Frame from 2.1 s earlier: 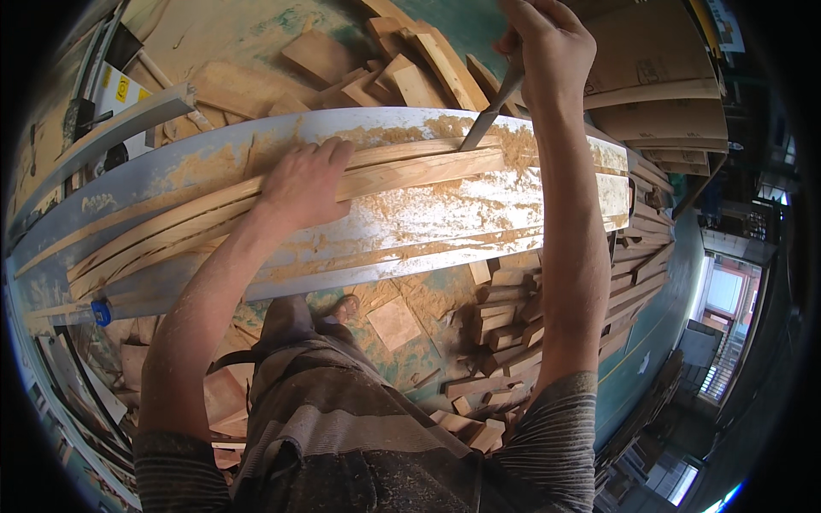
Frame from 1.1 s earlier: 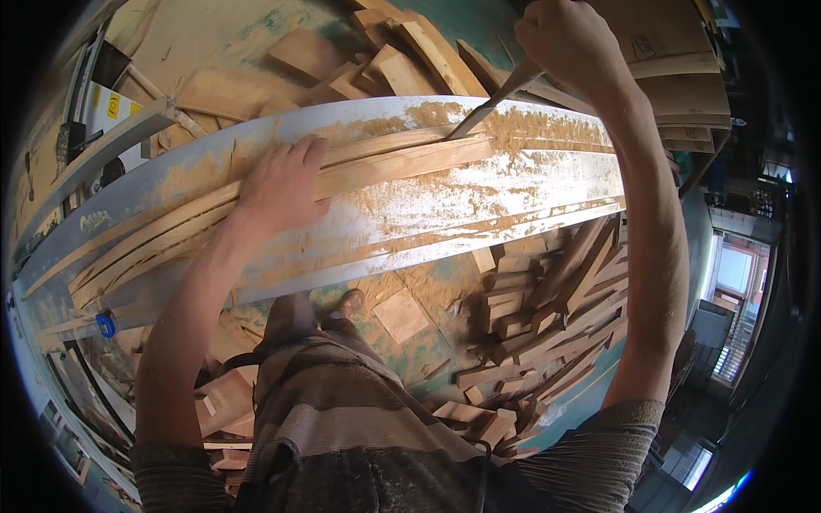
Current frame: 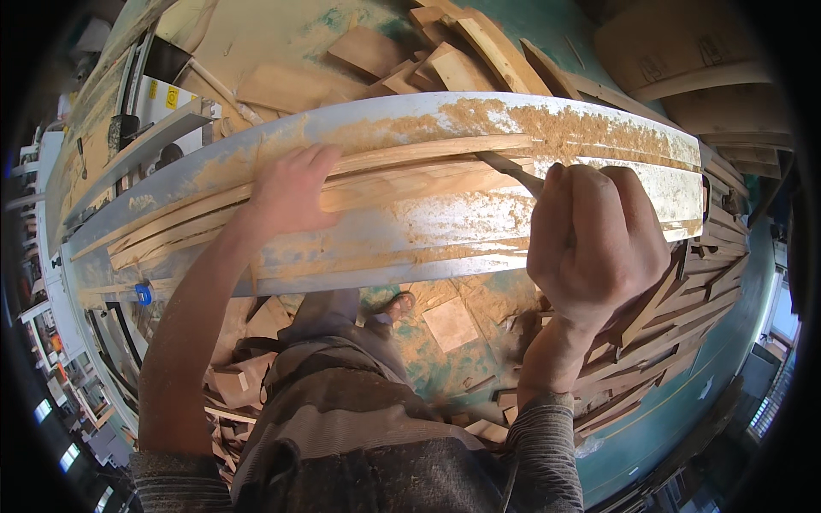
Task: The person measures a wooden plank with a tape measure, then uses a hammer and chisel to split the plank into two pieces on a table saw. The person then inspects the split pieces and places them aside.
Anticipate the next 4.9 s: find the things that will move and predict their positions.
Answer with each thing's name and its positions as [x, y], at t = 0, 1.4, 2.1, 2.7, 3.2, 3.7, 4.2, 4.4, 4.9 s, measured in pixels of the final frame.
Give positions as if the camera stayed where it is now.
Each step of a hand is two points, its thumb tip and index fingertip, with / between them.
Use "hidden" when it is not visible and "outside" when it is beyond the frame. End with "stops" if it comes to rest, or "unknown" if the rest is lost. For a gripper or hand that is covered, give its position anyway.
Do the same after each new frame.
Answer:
long metal chisel: [523, 177] hidden [522, 193] [616, 221] [598, 183] [595, 191] stops
split wooden plank half, pale: [301, 205] [258, 180] [320, 179] [306, 193] [297, 198] [266, 243] [311, 289] [322, 300] [315, 356]
split wooden plank half with a brown face: [298, 176] [295, 161] [327, 147] [308, 160] [289, 174] [276, 203] [318, 245] [330, 268] [328, 308]
left hand: [336, 208]/[334, 154] [468, 136]/[429, 140] [446, 119]/[407, 127] [375, 165]/[352, 135] [392, 217]/[388, 184] [400, 271]/[401, 265] [424, 338]/[388, 322] [457, 347]/[422, 329] [446, 411]/[416, 385]
right hand: [565, 169]/[570, 186] [497, 186]/[524, 193] [506, 243]/[516, 266] [687, 276]/[672, 274] [639, 214]/[631, 218] [475, 288]/[490, 245] [478, 323]/[481, 295] [464, 343]/[471, 317] [456, 401]/[458, 381]

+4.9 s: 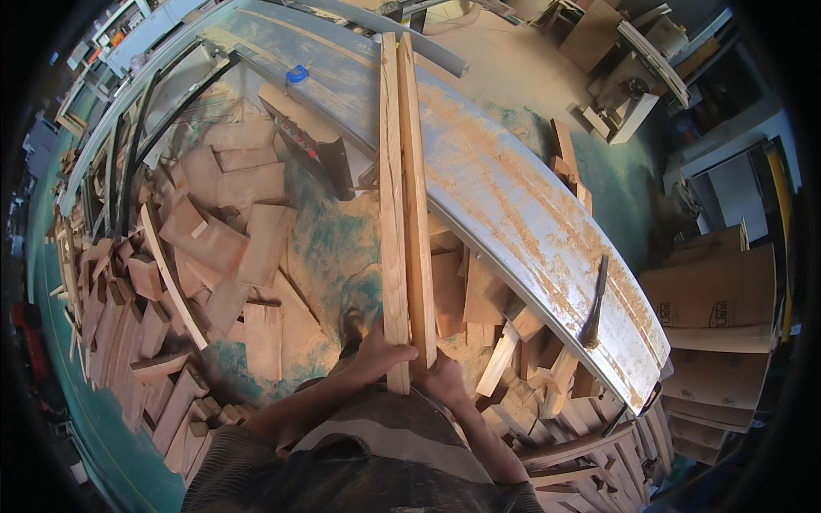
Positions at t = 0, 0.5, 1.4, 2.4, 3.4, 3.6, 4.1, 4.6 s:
split wooden plank half, pale: [393, 212] [334, 221] [349, 211] [402, 156] [397, 143] stops
split wooden plank half with a brown face: [417, 208] [424, 219] [424, 231] [533, 245] [312, 252] [294, 265] [297, 324] [265, 395]
left hand: [418, 348]/[407, 315] [321, 354]/[361, 329] [340, 303]/[350, 296] [485, 250]/[479, 254] [307, 257]/[319, 253] [284, 276]/[296, 273] [313, 339]/[308, 337] [241, 409]/[246, 382]
right hand: [416, 361]/[426, 350] [438, 392]/[434, 378] [440, 359]/[436, 365] [523, 417]/[511, 435] [459, 372]/[468, 370] [472, 348]/[473, 349] [471, 325]/[469, 334] [455, 339]/[450, 321]

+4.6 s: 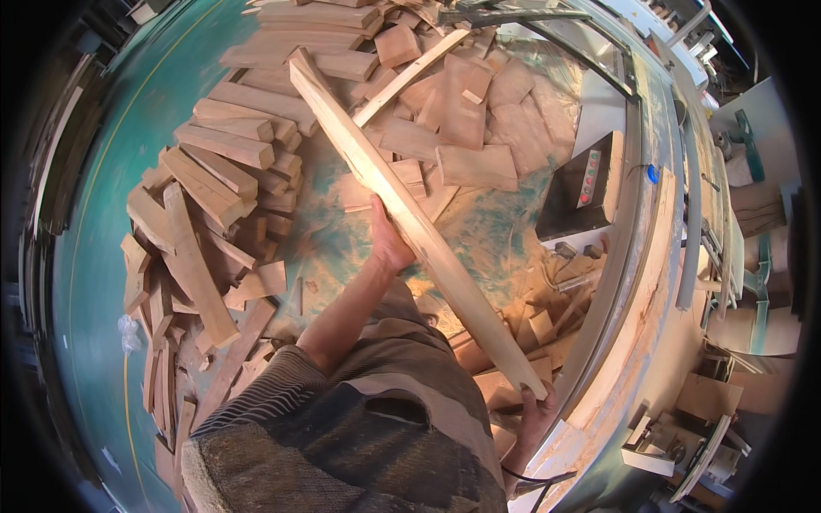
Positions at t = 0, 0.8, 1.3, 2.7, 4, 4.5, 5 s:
split wooden plank half with a brown face: [410, 224] [321, 173] [305, 182] [341, 223] [351, 224] [359, 227] [371, 235]
left hand: [374, 195]/[411, 197] [323, 142]/[328, 129] [301, 152]/[314, 135] [267, 212]/[293, 197] [307, 207]/[321, 205] [362, 230]/[370, 233] [373, 244]/[374, 248]
right hand: [525, 390]/[536, 380] [490, 302]/[505, 282] [498, 293]/[509, 270] [482, 260]/[497, 256] [507, 268]/[499, 267] [506, 332]/[498, 337] [489, 363]/[479, 371]

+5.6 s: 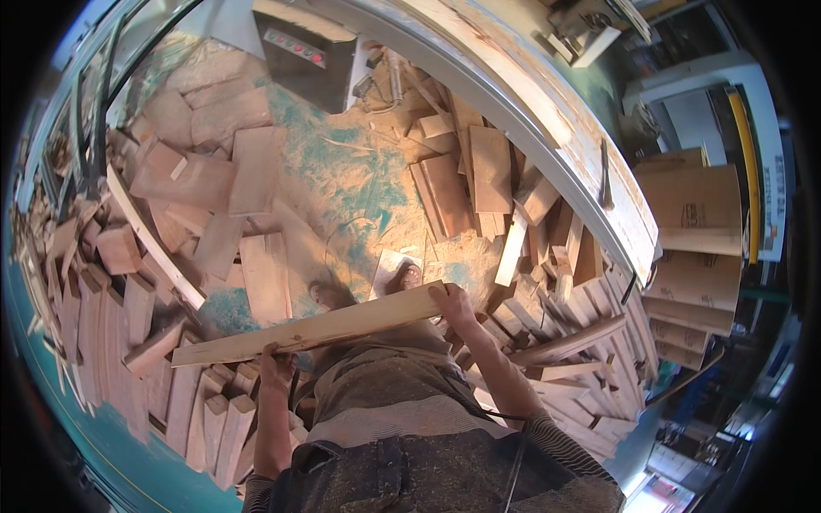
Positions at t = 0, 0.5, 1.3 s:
split wooden plank half with a brown face: [314, 331] [381, 298] [453, 241]
left hand: [277, 343]/[282, 341] [324, 297]/[327, 293] [459, 264]/[464, 265]
right hand: [433, 288]/[438, 292] [510, 307]/[507, 304] [512, 389]/[502, 383]

